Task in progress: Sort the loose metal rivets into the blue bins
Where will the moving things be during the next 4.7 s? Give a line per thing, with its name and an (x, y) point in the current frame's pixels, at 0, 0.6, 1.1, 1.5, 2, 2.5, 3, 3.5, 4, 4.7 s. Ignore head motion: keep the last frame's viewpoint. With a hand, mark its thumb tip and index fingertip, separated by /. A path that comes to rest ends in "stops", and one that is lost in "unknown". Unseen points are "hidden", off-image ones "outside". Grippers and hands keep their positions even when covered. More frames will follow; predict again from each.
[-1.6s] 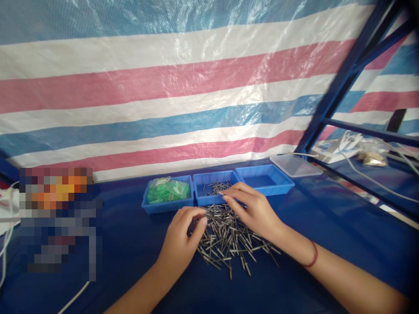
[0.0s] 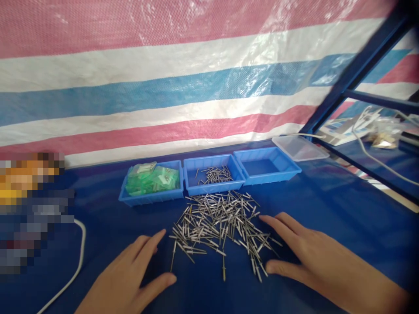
metal rivet: hidden hidden (195, 223) (196, 217) (194, 230) (202, 222) (230, 195) (254, 171) (254, 171) hidden
metal rivet: hidden hidden hidden hidden (198, 262) (198, 262) (203, 259) (200, 237) (205, 230) (236, 170)
left hand: (158, 269)/(164, 234) (181, 235)/(184, 236) (187, 229)/(196, 208) (190, 219)/(190, 217) (191, 229)/(193, 228) (192, 229)/(195, 224) (201, 258)/(199, 260) (198, 236)/(197, 239) (201, 237)/(201, 242) (216, 274)/(228, 272)
right hand: (270, 261)/(263, 220) (235, 227)/(238, 223) (201, 225)/(200, 228) (206, 219)/(202, 225) (202, 232)/(203, 237) (213, 221)/(215, 221) (247, 166)/(247, 155) (206, 241)/(203, 236) (209, 230)/(208, 231) (245, 174)/(241, 175)

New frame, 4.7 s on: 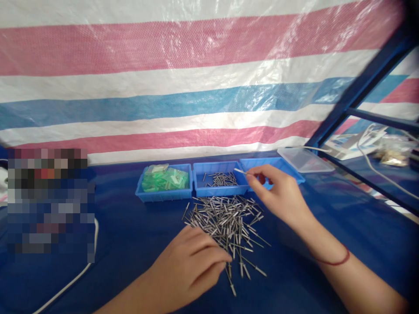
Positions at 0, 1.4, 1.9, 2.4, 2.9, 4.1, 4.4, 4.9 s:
metal rivet: (243, 173) (258, 174) (258, 174) (258, 174) hidden hidden hidden hidden
metal rivet: hidden (210, 228) (209, 223) (209, 222) (242, 178) hidden hidden hidden
left hand: (222, 264)/(232, 263) (206, 230)/(202, 219) (204, 224)/(203, 225) (204, 226)/(205, 225) (208, 233)/(206, 225) (203, 223)/(200, 218) (202, 223)/(202, 222) (202, 223)/(203, 221)
right hand: (251, 178)/(247, 179) (212, 232)/(215, 237) (212, 226)/(211, 232) (213, 225)/(211, 232) (249, 181)/(247, 183) (215, 222)/(213, 227) (215, 223)/(211, 226) (217, 222)/(217, 227)

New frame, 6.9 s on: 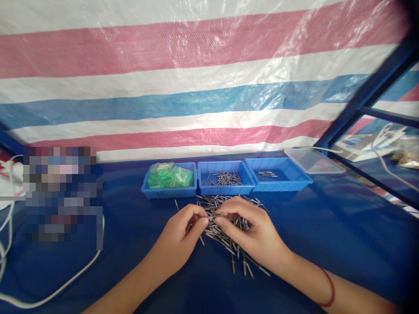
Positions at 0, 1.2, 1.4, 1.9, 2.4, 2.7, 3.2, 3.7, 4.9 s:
metal rivet: (211, 216) (257, 168) hidden hidden hidden hidden hidden hidden hidden
metal rivet: hidden (172, 234) (175, 228) (197, 223) (210, 225) (206, 220) (271, 161) hidden hidden
left hand: (206, 220)/(206, 223) (179, 211)/(181, 214) (174, 229)/(169, 227) (198, 224)/(198, 228) (211, 233)/(209, 234) (205, 223)/(202, 225) (195, 232)/(204, 229) (201, 224)/(205, 227) (206, 220)/(206, 220)
right hand: (220, 221)/(219, 221) (262, 175)/(261, 178) (264, 173)/(268, 171) (217, 222)/(213, 219) (217, 225)/(215, 230) (219, 222)/(215, 227) (276, 170)/(276, 172) (225, 219)/(221, 217) (218, 221)/(213, 225)

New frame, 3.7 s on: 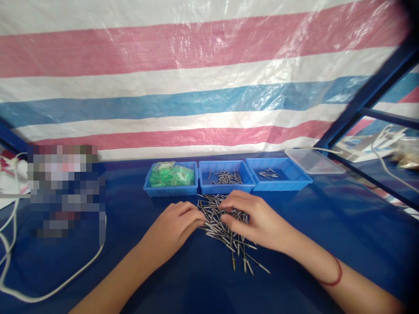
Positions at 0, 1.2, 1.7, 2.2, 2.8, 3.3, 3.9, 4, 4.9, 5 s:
metal rivet: (204, 219) (211, 214) (270, 164) hidden hidden hidden hidden hidden hidden hidden
metal rivet: hidden hidden (194, 227) (196, 216) (212, 221) (210, 211) hidden hidden hidden hidden
left hand: (202, 221)/(206, 224) (207, 218)/(207, 218) (190, 233)/(186, 224) (195, 217)/(193, 225) (210, 227)/(210, 228) (202, 219)/(203, 217) (199, 215)/(196, 211) (201, 216)/(196, 217) (205, 214)/(204, 205) (206, 215)/(205, 209)
right hand: (225, 216)/(222, 215) (219, 219)/(214, 222) (274, 166)/(272, 166) (224, 209)/(221, 207) (219, 220)/(217, 222) (222, 213)/(220, 218) (260, 173)/(259, 171) (254, 177)/(252, 175) (217, 214)/(212, 220) (216, 216)/(213, 222)

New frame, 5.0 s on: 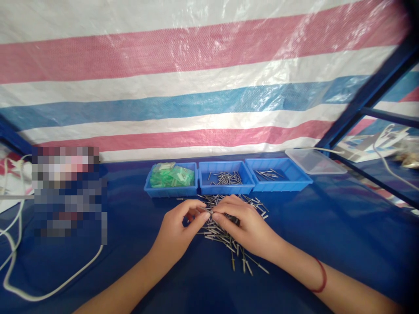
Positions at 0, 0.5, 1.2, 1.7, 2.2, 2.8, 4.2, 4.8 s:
metal rivet: hidden hidden (171, 246) (185, 228) (206, 223) (212, 224) hidden hidden
metal rivet: (183, 199) (183, 199) (183, 199) (183, 199) (183, 199) (183, 199) (193, 204) (211, 220)
left hand: (205, 215)/(205, 209) (205, 215)/(207, 215) (172, 237)/(169, 227) (179, 229)/(177, 238) (212, 225)/(209, 237) (213, 233)/(214, 233) (188, 205)/(189, 210) (208, 224)/(211, 227)
right hand: (215, 216)/(212, 223) (217, 215)/(213, 219) (273, 164)/(273, 161) (236, 195)/(231, 194) (212, 228)/(209, 227) (217, 224)/(214, 224) (231, 202)/(228, 201) (220, 223)/(215, 224)

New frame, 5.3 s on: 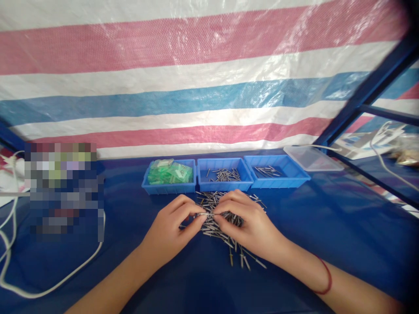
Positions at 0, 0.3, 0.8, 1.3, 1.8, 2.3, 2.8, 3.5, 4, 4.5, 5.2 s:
metal rivet: (207, 214) (253, 165) hidden hidden hidden hidden hidden hidden hidden hidden hidden
metal rivet: hidden (188, 211) (188, 212) (209, 218) (210, 213) (249, 166) hidden hidden hidden hidden hidden
metal rivet: hidden hidden hidden hidden hidden hidden (199, 224) (209, 216) (209, 212) (247, 172) hidden
left hand: (202, 217)/(205, 216) (183, 215)/(185, 220) (184, 216)/(184, 223) (207, 219)/(207, 225) (204, 219)/(204, 220) (199, 223)/(202, 220) (196, 222)/(194, 228) (202, 215)/(203, 215) (202, 216)/(203, 216) (209, 233)/(209, 229) (205, 220)/(206, 224)
right hand: (219, 215)/(215, 221) (261, 171)/(258, 172) (247, 180)/(244, 180) (216, 219)/(214, 219) (220, 216)/(216, 216) (257, 173)/(254, 173) (237, 190)/(236, 193) (212, 221)/(212, 230) (214, 219)/(213, 222) (255, 174)/(252, 177) (224, 214)/(220, 210)

